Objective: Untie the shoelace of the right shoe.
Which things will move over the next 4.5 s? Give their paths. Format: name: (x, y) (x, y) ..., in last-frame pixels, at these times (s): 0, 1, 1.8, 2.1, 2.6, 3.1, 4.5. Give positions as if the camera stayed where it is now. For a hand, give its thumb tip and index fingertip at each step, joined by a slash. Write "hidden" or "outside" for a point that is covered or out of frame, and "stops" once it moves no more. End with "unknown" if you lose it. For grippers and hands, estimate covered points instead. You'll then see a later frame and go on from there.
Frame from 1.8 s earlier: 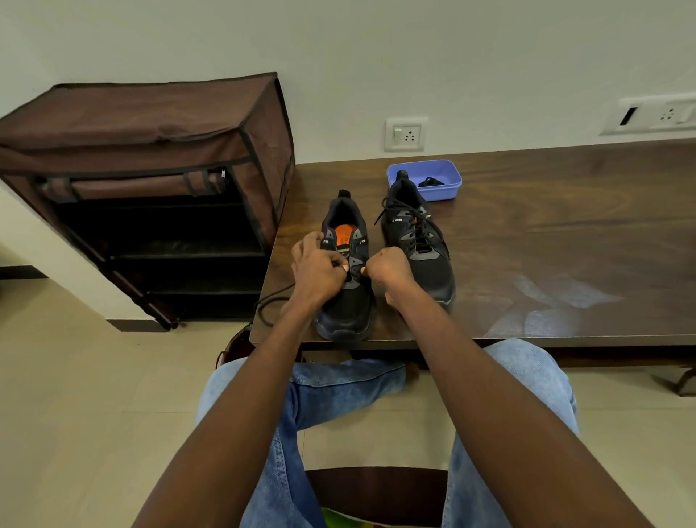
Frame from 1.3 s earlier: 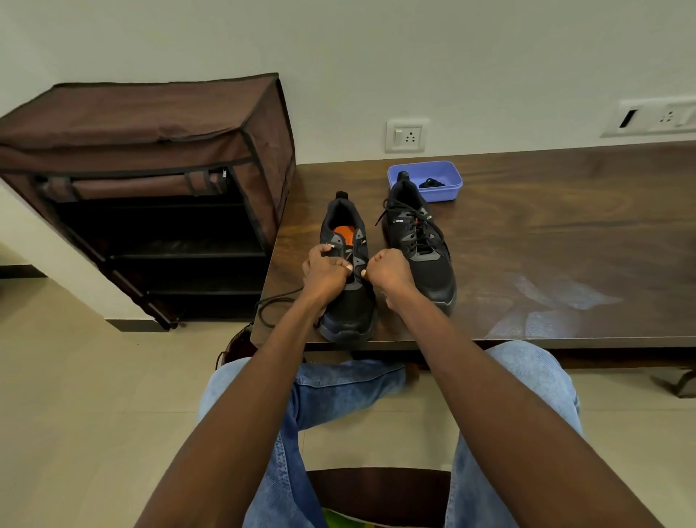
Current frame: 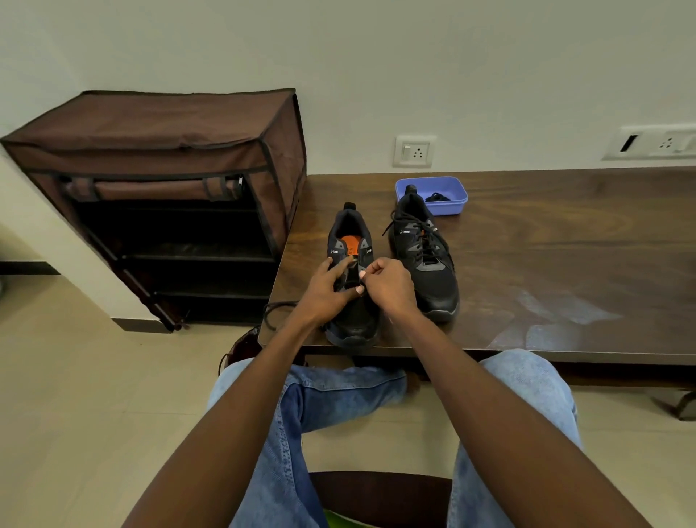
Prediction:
black shoelace: (359, 277) (386, 269) (392, 273) (371, 277) (373, 277) (341, 298) (362, 267)
left hand: (362, 290)/(350, 259) (365, 295)/(347, 254) (366, 295)/(348, 253) (364, 296)/(347, 253) (330, 285)/(321, 282) (336, 329)/(338, 330) (358, 276)/(362, 264)
right hand: (366, 272)/(363, 276) (456, 241)/(457, 251) (450, 245)/(457, 244) (374, 275)/(375, 277) (394, 267)/(397, 269) (339, 288)/(347, 292) (363, 256)/(369, 262)

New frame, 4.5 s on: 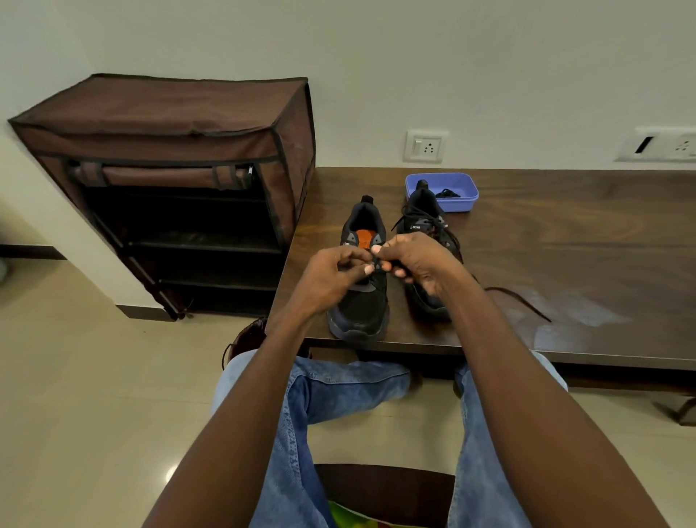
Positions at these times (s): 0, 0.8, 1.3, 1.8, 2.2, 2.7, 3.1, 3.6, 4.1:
black shoelace: (373, 261) (335, 263) (375, 262) (369, 261) (374, 267) (373, 267) (370, 270) (407, 258) (392, 256)
left hand: (369, 270)/(373, 258) (281, 255)/(281, 246) (370, 267)/(373, 258) (357, 262)/(356, 257) (366, 266)/(368, 266) (369, 267)/(344, 249) (378, 277)/(362, 246) (379, 286)/(360, 239) (375, 290)/(361, 239)
right hand: (375, 249)/(381, 256) (394, 260)/(385, 267) (386, 262)/(381, 259) (385, 257)/(387, 256) (384, 261)/(385, 264) (382, 269)/(382, 269) (379, 263)/(375, 265) (515, 236)/(531, 233) (414, 245)/(410, 252)

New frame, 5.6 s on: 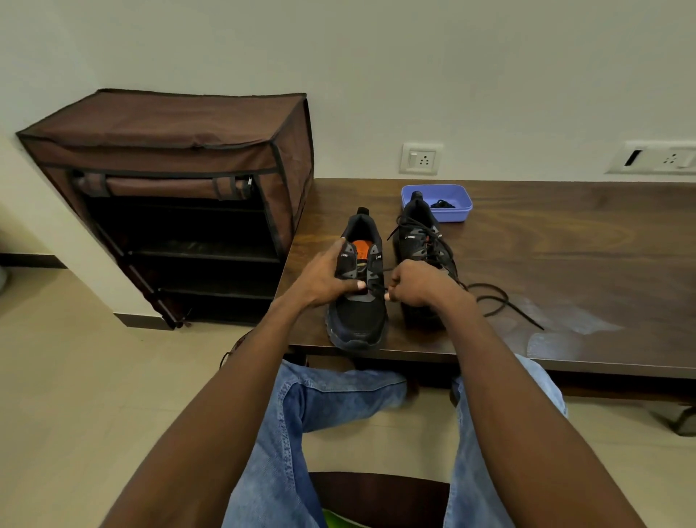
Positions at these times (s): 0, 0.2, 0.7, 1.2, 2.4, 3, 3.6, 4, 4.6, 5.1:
black shoelace: (381, 290) (361, 285) (363, 278) (360, 277) (356, 270) (350, 268) (357, 278) stops
left hand: (369, 288)/(352, 247) (335, 276)/(336, 272) (328, 280)/(338, 279) (344, 273)/(343, 273) (353, 263)/(352, 265) (341, 252)/(341, 257) (341, 270)/(342, 269) stops
right hand: (388, 293)/(392, 298) (383, 303)/(377, 308) (428, 252)/(432, 261) (385, 271)/(377, 280) (358, 271)/(351, 264) (357, 263)/(353, 265) (367, 267)/(368, 269) (369, 273)/(368, 274) (359, 275)/(355, 280) (360, 277)/(359, 261)

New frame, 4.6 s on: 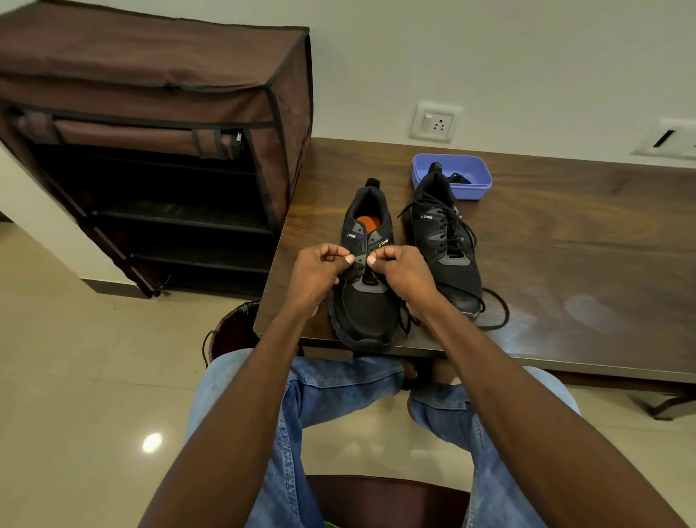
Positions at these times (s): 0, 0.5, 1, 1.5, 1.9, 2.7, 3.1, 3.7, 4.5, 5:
black shoelace: (364, 266) (365, 267) (362, 262) (349, 263) (332, 248) (339, 252) (360, 262) (365, 261) stops
left hand: (350, 257)/(350, 255) (349, 259)/(350, 255) (347, 251)/(350, 253) (323, 240)/(310, 220) (250, 227)/(250, 225) (309, 243)/(308, 240) (350, 259)/(348, 258) (340, 255)/(338, 250) (313, 236)/(318, 230) (347, 256)/(352, 259)
right hand: (369, 260)/(365, 265) (370, 263)/(369, 243) (380, 246)/(370, 236) (389, 241)/(375, 236) (389, 241)/(375, 237) (389, 240)/(376, 240) (387, 265)/(383, 223) (408, 258)/(381, 245) (443, 261)/(445, 265) (397, 255)/(387, 263)

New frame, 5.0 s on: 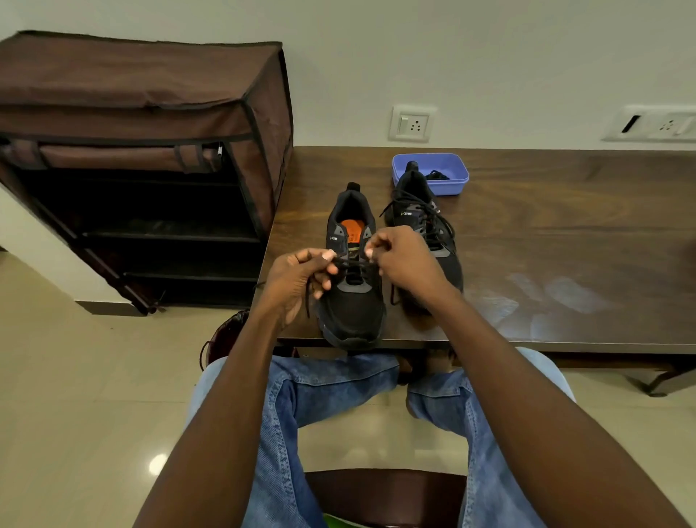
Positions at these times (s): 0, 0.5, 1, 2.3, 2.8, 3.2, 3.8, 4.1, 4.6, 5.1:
black shoelace: (352, 260) (352, 262) (355, 261) (342, 260) (345, 261) (346, 260) (318, 245) (318, 262) (307, 246) (330, 252)
left hand: (330, 255)/(335, 258) (337, 257)/(338, 258) (333, 249)/(331, 258) (332, 254)/(332, 246) (331, 256)/(331, 247) (336, 254)/(335, 244) (270, 239)/(270, 231) (290, 236)/(279, 222) (242, 242)/(240, 236) (318, 246)/(323, 243)
right hand: (377, 251)/(368, 259) (367, 253)/(364, 264) (386, 251)/(390, 247) (355, 247)/(359, 247) (349, 255)/(344, 257) (356, 253)/(352, 262) (361, 239)/(353, 233) (365, 235)/(354, 233) (361, 236)/(355, 239) (357, 242)/(355, 234)

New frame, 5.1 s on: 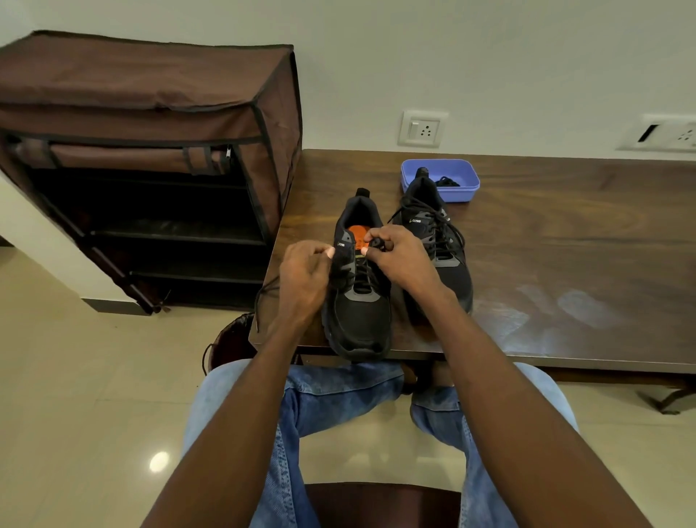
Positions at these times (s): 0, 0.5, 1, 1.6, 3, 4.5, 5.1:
black shoelace: (337, 259) (330, 260) (327, 259) (337, 290) (366, 263) (373, 260) (373, 263)
left hand: (325, 252)/(330, 249) (335, 258)/(331, 239) (326, 258)/(325, 249) (336, 297)/(336, 303) (360, 275)/(366, 262) (356, 256)/(358, 249) (361, 256)/(357, 245)
right hand: (364, 249)/(363, 241) (363, 250)/(363, 239) (367, 251)/(364, 241) (370, 264)/(375, 273) (372, 256)/(376, 261) (383, 257)/(385, 257) (376, 266)/(380, 256)

